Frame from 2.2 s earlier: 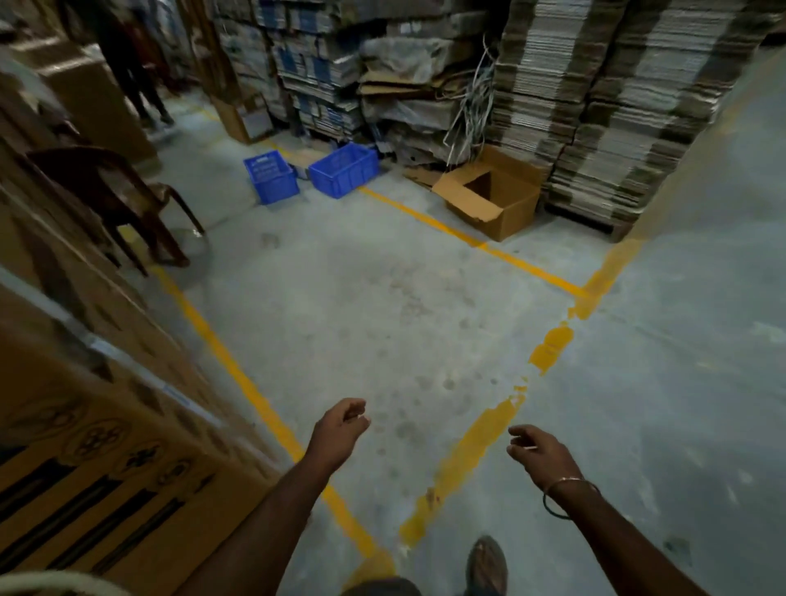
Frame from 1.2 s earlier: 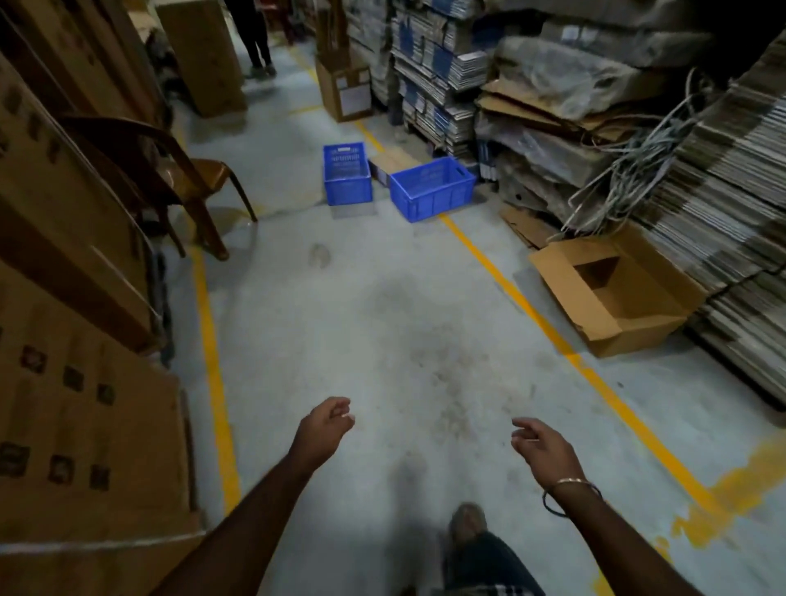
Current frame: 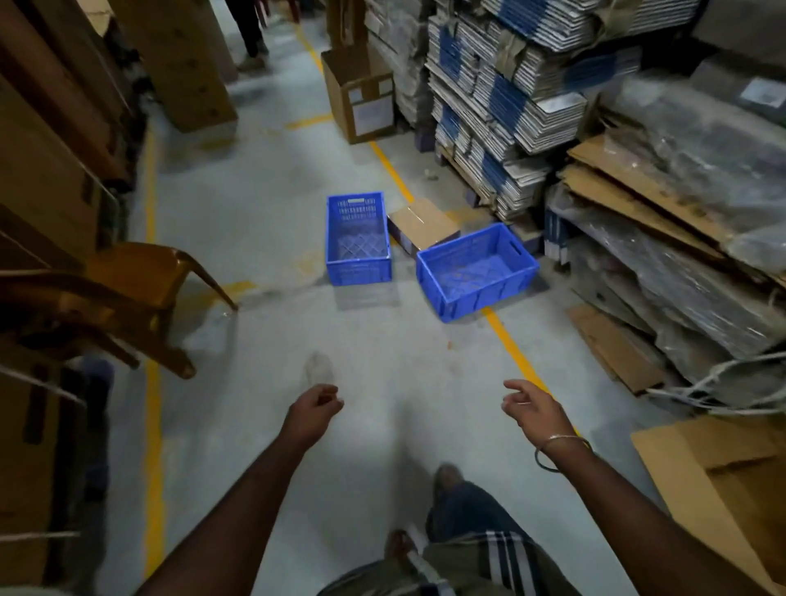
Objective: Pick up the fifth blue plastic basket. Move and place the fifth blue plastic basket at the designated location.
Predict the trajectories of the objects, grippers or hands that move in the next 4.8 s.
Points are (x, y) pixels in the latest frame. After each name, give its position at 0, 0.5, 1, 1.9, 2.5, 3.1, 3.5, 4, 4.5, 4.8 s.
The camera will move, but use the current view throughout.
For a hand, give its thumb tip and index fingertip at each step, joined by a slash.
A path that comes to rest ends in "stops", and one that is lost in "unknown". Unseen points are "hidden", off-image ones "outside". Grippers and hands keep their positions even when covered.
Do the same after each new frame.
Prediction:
blue plastic basket: (359, 238) (359, 238) (359, 238) (356, 243) (333, 273) (300, 245) (322, 388) outside outside hidden
left hand: (341, 408)/(339, 397) (333, 263)/(331, 263) (332, 226)/(333, 230) (354, 272)/(350, 280) (295, 288)/(294, 299) (289, 280)/(285, 295) (411, 472)/(401, 478) outside unknown
right hand: (505, 410)/(502, 392) (436, 246)/(433, 241) (385, 202)/(381, 202) (377, 225)/(377, 218) (368, 230)/(370, 229) (321, 165)/(322, 165) (293, 270)/(301, 261) outside outside unknown

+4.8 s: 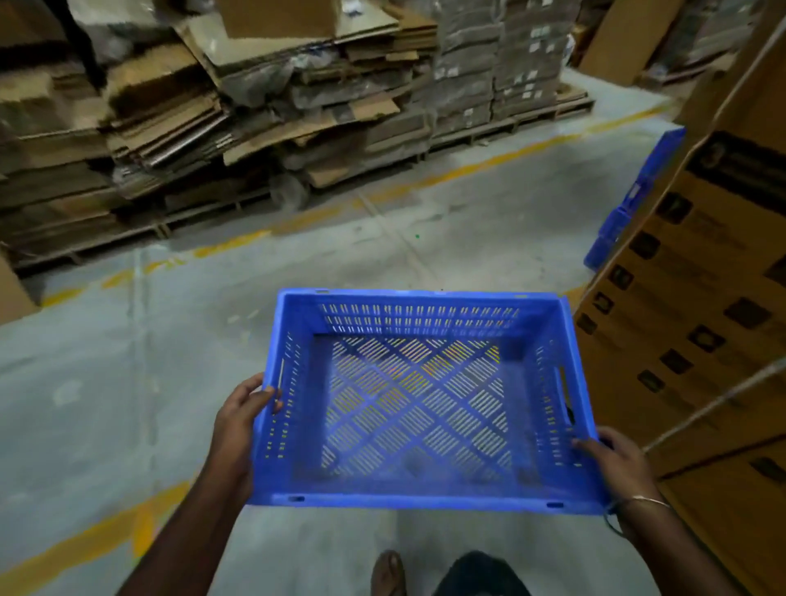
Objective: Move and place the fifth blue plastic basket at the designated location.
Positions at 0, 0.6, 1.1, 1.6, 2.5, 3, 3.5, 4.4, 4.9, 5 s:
blue plastic basket: (421, 402) (451, 177) (480, 102) (552, 72) (666, 53) (736, 66) (763, 94) (765, 88) (759, 90) (756, 89)
left hand: (273, 391)/(275, 379) (363, 173)/(367, 170) (428, 91)/(424, 98) (515, 56)/(514, 58) (672, 31)/(673, 30) (757, 45)/(759, 45) outside (784, 76)/outside (776, 77)/(785, 82) (770, 76)/(778, 82)
right hand: (577, 447)/(575, 441) (538, 240)/(539, 239) (538, 160)/(539, 156) (586, 121)/(592, 119) (655, 79)/(664, 78) (711, 88)/(710, 88) (714, 103)/(718, 104) (722, 89)/(717, 102) (708, 98)/(722, 101) (713, 94)/(723, 100)

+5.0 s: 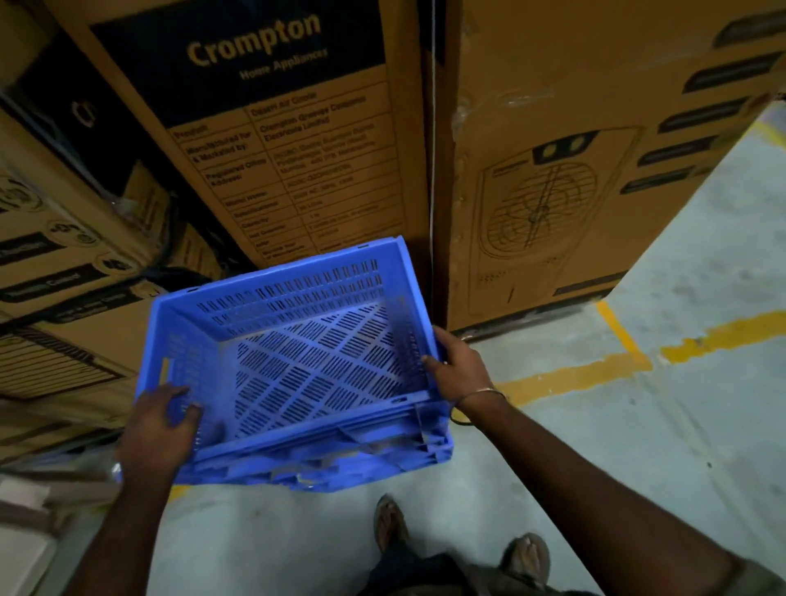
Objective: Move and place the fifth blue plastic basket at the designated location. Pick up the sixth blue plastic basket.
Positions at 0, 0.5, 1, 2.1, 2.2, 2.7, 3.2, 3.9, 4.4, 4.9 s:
blue plastic basket: (297, 362) (329, 372) (520, 284) stops
left hand: (197, 408)/(190, 396) (521, 367)/(520, 348) (750, 298)/(757, 290) outside outside outside outside outside outside (660, 52)/(651, 57)
right hand: (424, 358)/(426, 328) (599, 375)/(589, 367) outside outside outside outside outside outside outside (696, 40)/(697, 42)

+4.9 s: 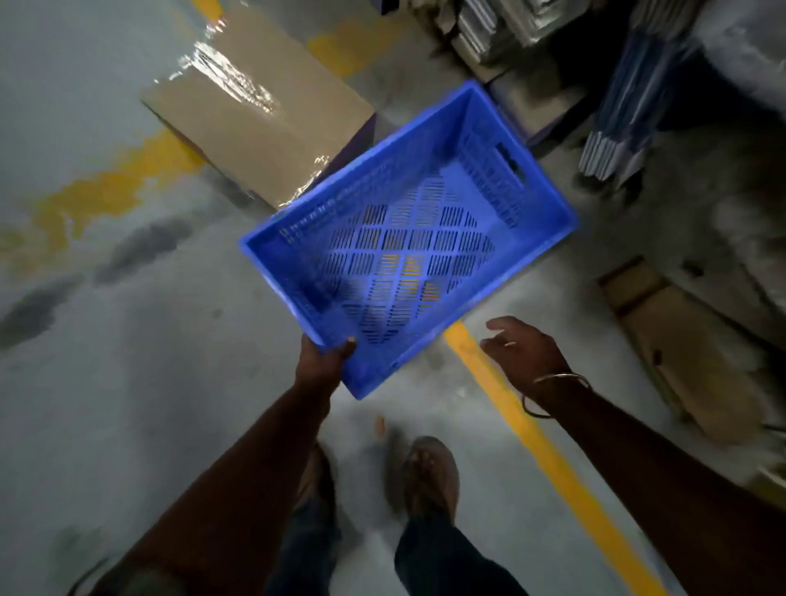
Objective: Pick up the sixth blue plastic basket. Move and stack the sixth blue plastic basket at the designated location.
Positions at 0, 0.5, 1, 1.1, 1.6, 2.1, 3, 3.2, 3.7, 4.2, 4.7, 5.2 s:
blue plastic basket: (408, 240) (369, 315) (457, 485) (569, 525) hidden hidden hidden hidden hidden hidden hidden hidden
left hand: (358, 350)/(338, 328) (261, 453)/(254, 427) unknown
right hand: (482, 346)/(487, 333) (528, 281)/(578, 257) outside outside unknown

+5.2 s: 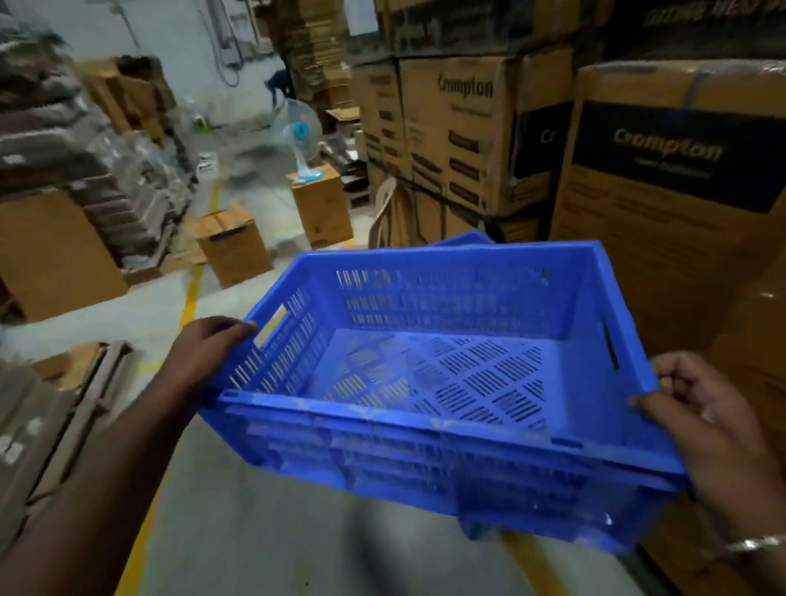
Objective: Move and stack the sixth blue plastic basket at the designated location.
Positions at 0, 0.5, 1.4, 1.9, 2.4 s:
blue plastic basket: (442, 381) (445, 251) (451, 214) (447, 221) (453, 221)
left hand: (261, 323)/(261, 332) (365, 190)/(365, 195) (416, 181)/(424, 173) (416, 189)/(426, 181) (407, 194)/(414, 191)
right hand: (626, 393)/(632, 390) (541, 293)/(543, 285) (493, 257)/(500, 265) (496, 271)/(505, 283) (503, 269)/(532, 263)

